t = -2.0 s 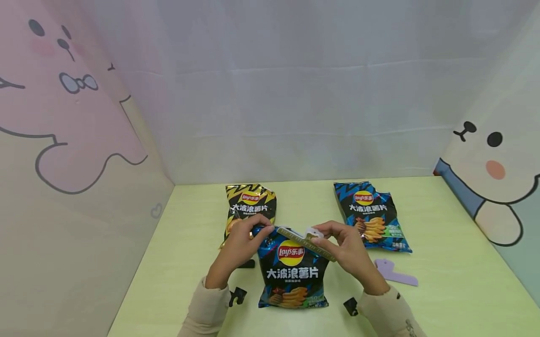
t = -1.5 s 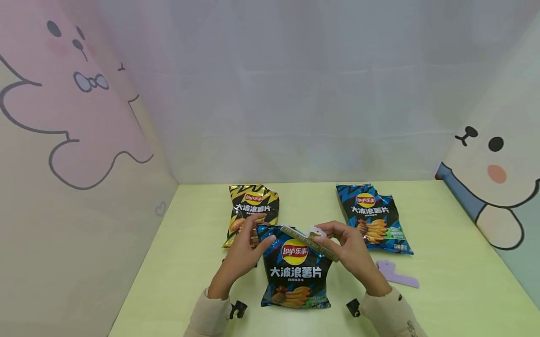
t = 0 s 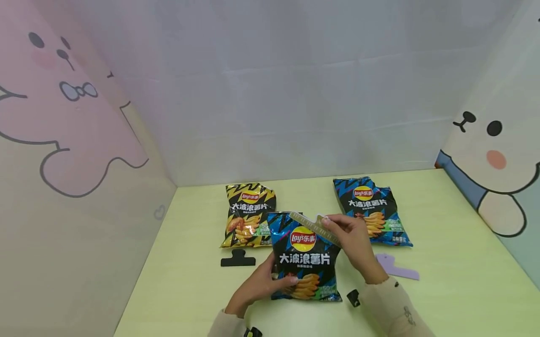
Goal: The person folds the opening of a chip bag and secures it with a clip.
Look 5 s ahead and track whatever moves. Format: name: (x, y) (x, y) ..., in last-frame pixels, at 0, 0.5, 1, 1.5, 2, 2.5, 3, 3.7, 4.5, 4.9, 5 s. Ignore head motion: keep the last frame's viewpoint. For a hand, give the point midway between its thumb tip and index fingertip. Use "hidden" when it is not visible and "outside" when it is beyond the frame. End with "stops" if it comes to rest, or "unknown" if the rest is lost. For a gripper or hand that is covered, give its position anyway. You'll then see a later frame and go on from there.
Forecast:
blue Lay's chip bag: (305, 257) (304, 247) (305, 241) (305, 233) (308, 224) (306, 218) stops
clear bag clip: (316, 227) (315, 216) (317, 210) (316, 203) (319, 194) (316, 189) (316, 186) (314, 187) (314, 189) stops
left hand: (291, 258) (288, 253) (287, 248) (286, 243) (286, 237) (284, 233) stops
right hand: (321, 219) (320, 208) (323, 201) (323, 196) (326, 188) (324, 184) stops

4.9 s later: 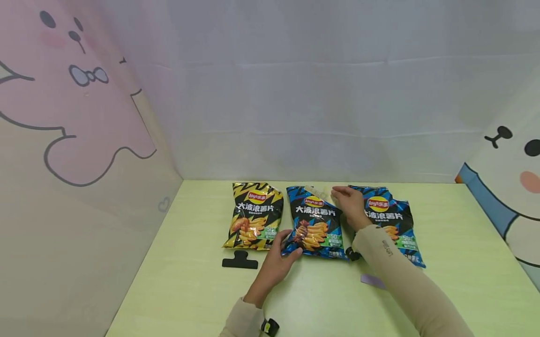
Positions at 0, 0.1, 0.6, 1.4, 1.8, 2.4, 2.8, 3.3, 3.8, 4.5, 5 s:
left hand: (294, 239) (294, 239) (296, 237) (309, 232) (323, 232) (347, 226) (365, 222) (366, 218) (362, 219) unknown
right hand: (333, 190) (333, 190) (336, 189) (350, 193) (363, 197) (380, 203) (387, 206) (397, 212) (404, 215) (402, 221) (401, 221)

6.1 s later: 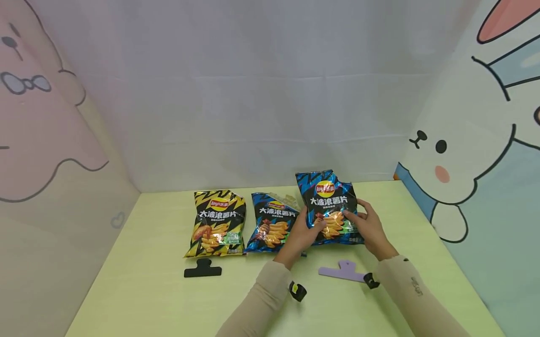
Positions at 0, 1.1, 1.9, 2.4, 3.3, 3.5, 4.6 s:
blue Lay's chip bag: (328, 208) (320, 204) (318, 206) (313, 209) (299, 214) (296, 218) (278, 243)
left hand: (313, 212) (302, 209) (298, 212) (292, 215) (276, 222) (271, 223) (242, 209)
right hand: (350, 205) (342, 200) (340, 203) (335, 207) (319, 221) (316, 224) (300, 248)

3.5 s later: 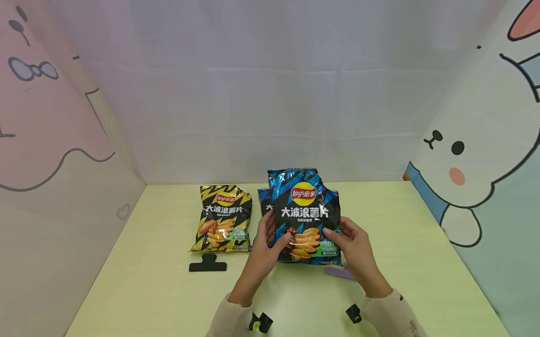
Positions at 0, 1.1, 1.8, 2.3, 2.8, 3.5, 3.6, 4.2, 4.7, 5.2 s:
blue Lay's chip bag: (305, 216) (287, 242) (282, 254) (281, 257) (282, 259) stops
left hand: (279, 220) (250, 206) (268, 200) (277, 213) (278, 216) (278, 216) (278, 217) (278, 220) (278, 222) (279, 225)
right hand: (325, 223) (308, 247) (302, 258) (301, 261) (302, 258) (305, 240) (306, 240) (310, 242) stops

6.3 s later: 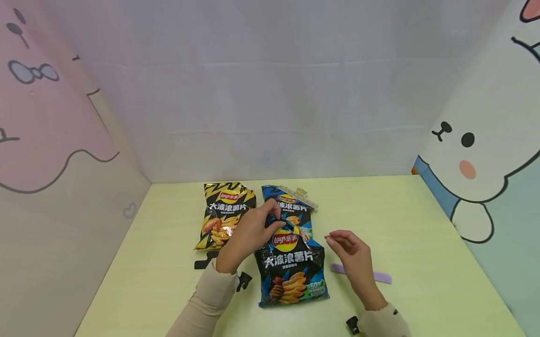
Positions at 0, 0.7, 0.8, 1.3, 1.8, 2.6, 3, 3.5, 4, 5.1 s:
purple bag clip: (375, 276) (375, 276) (375, 276) (359, 269) (351, 261) (351, 257) (353, 256) (345, 256) (337, 255) (320, 254)
right hand: (328, 236) (348, 251) (352, 254) (360, 265) (353, 257) (351, 249) (352, 247) (345, 247) (338, 247) (325, 245)

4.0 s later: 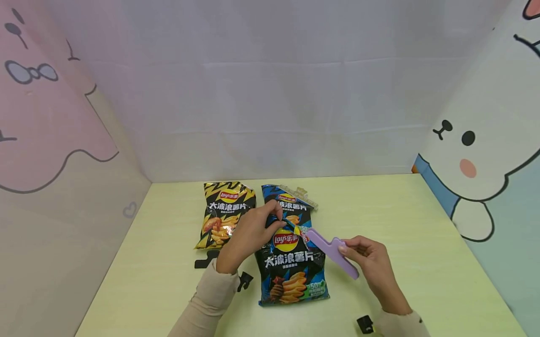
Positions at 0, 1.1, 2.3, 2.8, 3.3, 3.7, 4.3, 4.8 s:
blue Lay's chip bag: (290, 260) (293, 265) (296, 266) (296, 267) (296, 267) (297, 266) (301, 261) (309, 256)
purple bag clip: (333, 252) (317, 250) (309, 241) (311, 247) (310, 250) (309, 246) (315, 242) (320, 233)
left hand: (282, 222) (288, 220) (284, 215) (279, 212) (270, 231) (274, 247) (281, 263) (286, 260)
right hand: (338, 246) (324, 244) (316, 237) (317, 237) (318, 236) (318, 236) (324, 232) (332, 226)

